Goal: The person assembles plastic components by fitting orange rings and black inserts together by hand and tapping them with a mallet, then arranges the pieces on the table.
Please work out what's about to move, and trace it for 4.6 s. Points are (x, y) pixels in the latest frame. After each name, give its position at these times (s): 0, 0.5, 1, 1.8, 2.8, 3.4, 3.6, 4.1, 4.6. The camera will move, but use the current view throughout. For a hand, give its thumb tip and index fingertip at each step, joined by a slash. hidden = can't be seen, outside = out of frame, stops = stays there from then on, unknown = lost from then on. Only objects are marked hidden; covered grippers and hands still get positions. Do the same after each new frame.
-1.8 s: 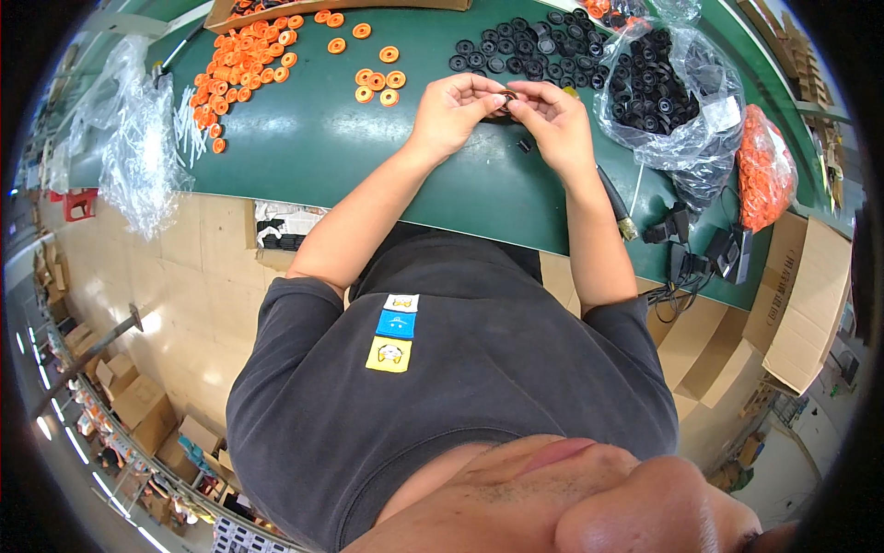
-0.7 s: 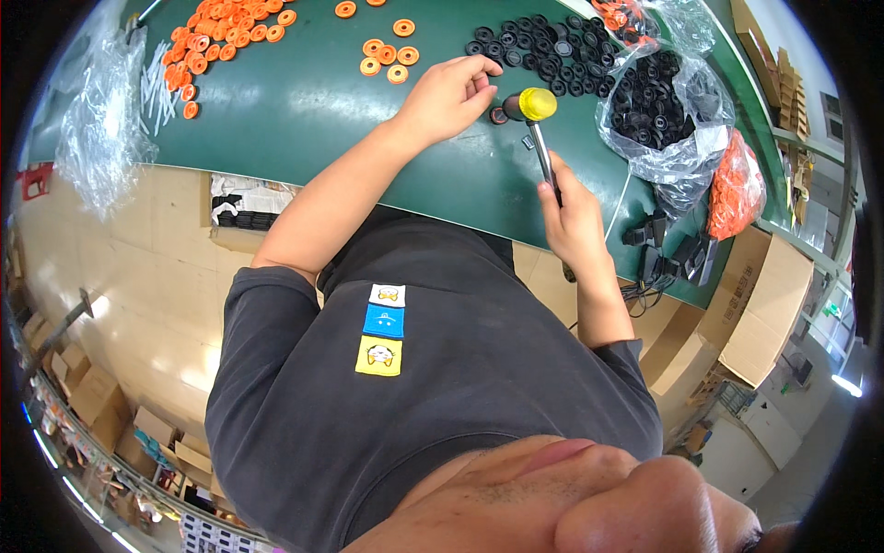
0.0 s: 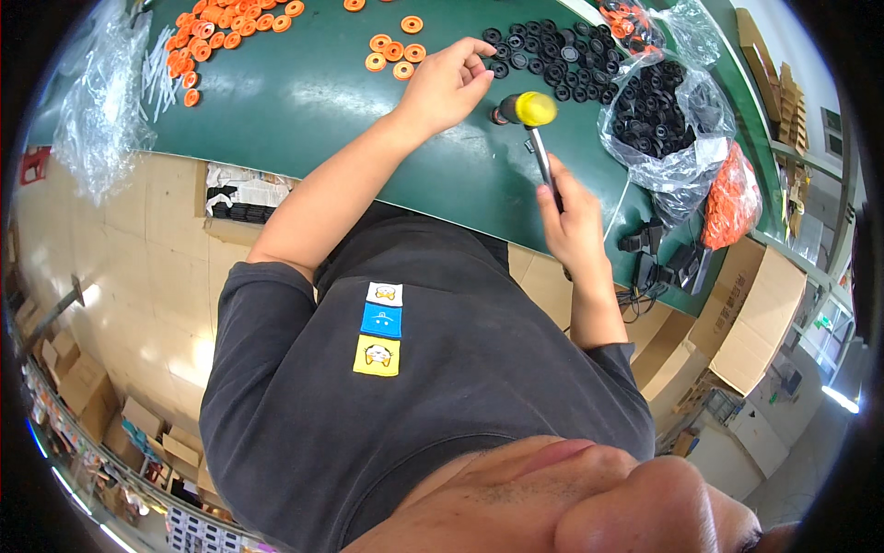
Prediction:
mallet with yellow and black head: (546, 169) (541, 182) (563, 181) (596, 173) stops
assembled black and orange wheel: (497, 116) (497, 116) (501, 115) (465, 84) hidden hidden hidden hidden hidden
orange plastic ring: (403, 71) (403, 71) (403, 71) hidden (389, 46) (436, 105) (440, 98) (511, 77) (514, 92)
black plastic insert: (499, 68) (499, 68) (499, 68) (499, 68) (499, 68) (499, 68) (497, 68) (521, 90) (533, 94)
left hand: (489, 78)/(491, 57) (488, 79)/(488, 57) (496, 117)/(503, 93) (470, 98)/(466, 79) (399, 46)/(390, 23) (426, 111)/(428, 93) (431, 105)/(430, 88) (506, 89)/(513, 68) (508, 104)/(521, 84)
right hand: (539, 188)/(542, 155) (538, 196)/(541, 165) (557, 187)/(555, 163) (624, 457)/(656, 491) (570, 176)/(589, 153) (531, 155)/(546, 122) (492, 105)/(500, 73) (515, 101)/(517, 89) (522, 106)/(533, 80)

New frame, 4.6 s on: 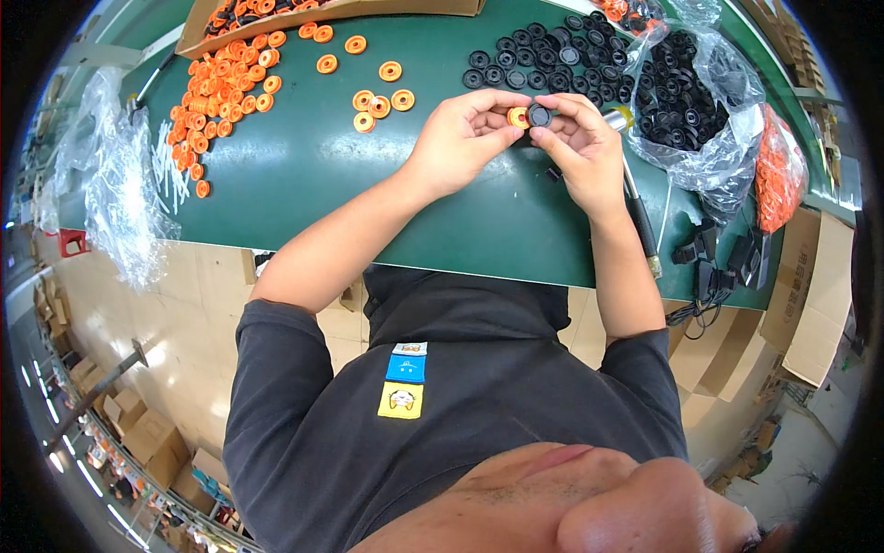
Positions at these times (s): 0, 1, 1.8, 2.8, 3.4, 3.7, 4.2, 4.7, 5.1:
mallet with yellow and black head: (631, 185) (631, 185) (631, 185) (631, 185) (631, 185) (631, 185) (631, 185) (632, 189) (605, 218)
orange plastic ring: (519, 118) (518, 127) (517, 130) (521, 130) (522, 132) (526, 125) (531, 133) (523, 165) (524, 160)
black plastic insert: (539, 115) (533, 125) (529, 129) (526, 130) (524, 132) (528, 129) (531, 133) (523, 165) (524, 159)
left hand: (517, 132)/(527, 105) (511, 133)/(524, 110) (509, 135)/(526, 112) (509, 134)/(524, 112) (518, 128)/(525, 116) (518, 128)/(520, 109) (523, 127)/(521, 118) (522, 163)/(523, 153) (505, 123)/(513, 119)
right hand: (533, 131)/(536, 98) (528, 143)/(536, 113) (528, 146)/(533, 118) (524, 147)/(534, 121) (523, 149)/(529, 119) (526, 138)/(524, 114) (529, 141)/(527, 120) (621, 195)/(638, 177) (599, 221)/(596, 197)

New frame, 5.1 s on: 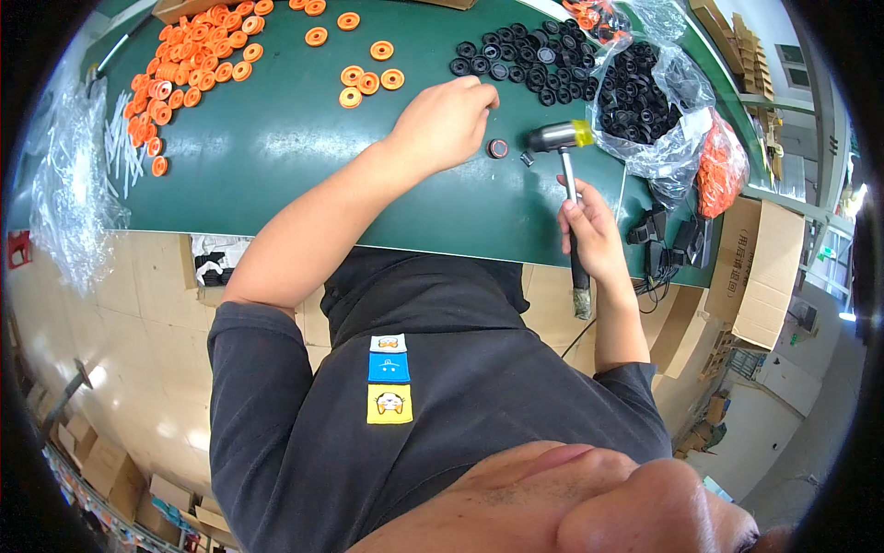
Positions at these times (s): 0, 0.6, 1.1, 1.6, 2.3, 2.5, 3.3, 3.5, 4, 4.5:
mallet with yellow and black head: (572, 200) (551, 199) (541, 207) (562, 194) (582, 176) stops
orange plastic ring: (381, 50) (381, 50) (381, 50) (381, 50) (381, 50) (381, 50) (483, 66) (478, 62) (497, 91) (496, 97)
black plastic insert: hidden hidden hidden hidden hidden hidden (490, 71) (503, 73) (505, 99) (506, 102)
left hand: (481, 111)/(487, 108) (478, 104)/(483, 98) (476, 101)/(482, 94) (481, 146)/(494, 131) outside (390, 30)/(377, 19) (482, 80)/(489, 61) (475, 72)/(476, 52) (485, 103)/(495, 83) (483, 107)/(494, 88)
right hand: (563, 205)/(558, 184) (540, 208)/(543, 173) (531, 217)/(529, 184) (552, 205)/(550, 177) (498, 177)/(507, 159) (514, 141)/(514, 128) (481, 77)/(482, 59) (505, 76)/(506, 58) (498, 112)/(507, 84) (498, 116)/(507, 86)

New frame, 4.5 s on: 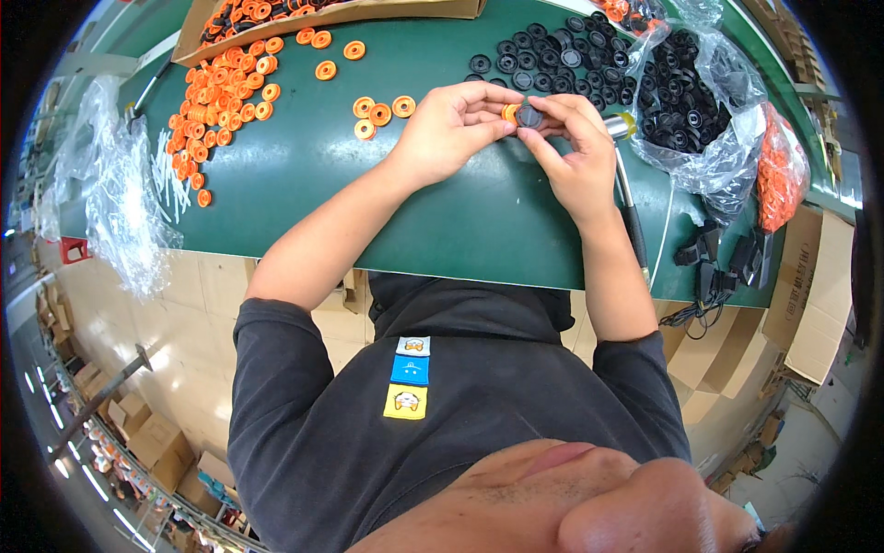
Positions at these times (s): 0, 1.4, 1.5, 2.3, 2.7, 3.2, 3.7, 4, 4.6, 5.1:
black plastic insert: (529, 116) (515, 127) stops
right hand: (523, 132)/(528, 99) (518, 146)/(521, 113) (518, 146)/(521, 114) (515, 147)/(520, 118) (515, 147)/(519, 118) (517, 139)/(522, 109) (516, 145)/(519, 118) (516, 148)/(518, 119) (516, 148)/(518, 114) (510, 146)/(514, 112)

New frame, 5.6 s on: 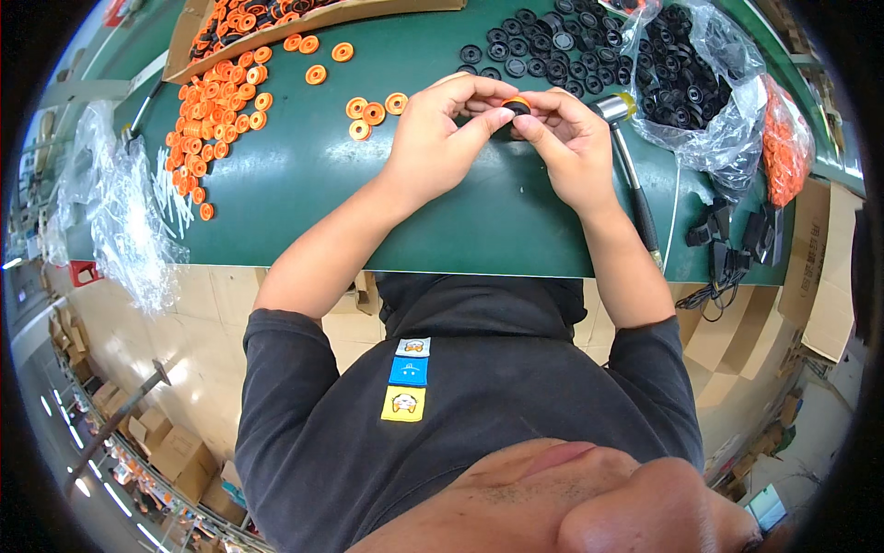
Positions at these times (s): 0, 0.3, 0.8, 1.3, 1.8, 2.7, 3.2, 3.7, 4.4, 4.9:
mallet with yellow and black head: (631, 173) (631, 173) (628, 186) (625, 199) (580, 214) (573, 224) (582, 225) (627, 195) (634, 180) (634, 180)
orange plastic ring: (515, 104) (517, 107) (520, 129) (518, 155) (518, 155) (517, 156) (516, 157) (507, 132) hidden hidden
black plastic insert: (515, 109) (518, 111) (520, 129) (518, 154) (518, 154) (517, 155) (517, 155) (507, 130) hidden hidden
orange plastic ring: (343, 53) (343, 53) (343, 53) (343, 53) (343, 53) (343, 53) (343, 53) (343, 53) (344, 50) (386, 47)
left hand: (503, 113)/(510, 92) (505, 109)/(509, 95) (512, 130)/(515, 117) (511, 129)/(510, 113) (501, 113)/(506, 104) (486, 106)/(503, 88) (495, 144)/(514, 122) (504, 141)/(503, 124) (359, 39)/(346, 25) (396, 48)/(395, 29)
right hand: (515, 121)/(513, 99) (518, 119)/(513, 99) (558, 107)/(568, 77) (616, 212)/(613, 193) (583, 242)/(585, 202) (575, 251)/(574, 209) (581, 249)/(581, 213) (630, 209)/(630, 182) (489, 499)/(466, 525) (488, 95)/(479, 71)

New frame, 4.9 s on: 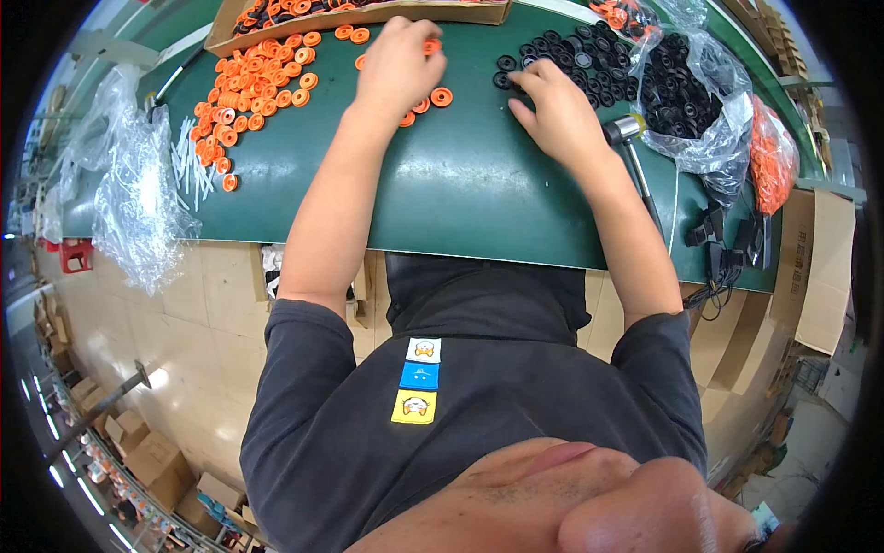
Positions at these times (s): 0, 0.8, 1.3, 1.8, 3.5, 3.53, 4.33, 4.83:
orange plastic ring: (431, 47) (521, 90) (528, 100) (528, 100) (529, 107) (530, 107) (532, 107) (534, 124)
black plastic insert: (501, 80) (545, 101) (544, 102) (544, 99) (531, 108) (532, 108) (532, 109) (533, 125)
left hand: (435, 51)/(435, 34) (519, 97)/(522, 82) (522, 109)/(527, 90) (520, 109)/(525, 90) (523, 101)/(523, 94) (523, 100)/(523, 94) (523, 102)/(526, 95) (528, 121)/(531, 115)
right hand: (517, 99)/(511, 78) (548, 104)/(546, 89) (535, 115)/(539, 89) (538, 114)/(541, 86) (528, 120)/(529, 94) (529, 121)/(529, 93) (531, 112)/(528, 102) (565, 107)/(575, 85)

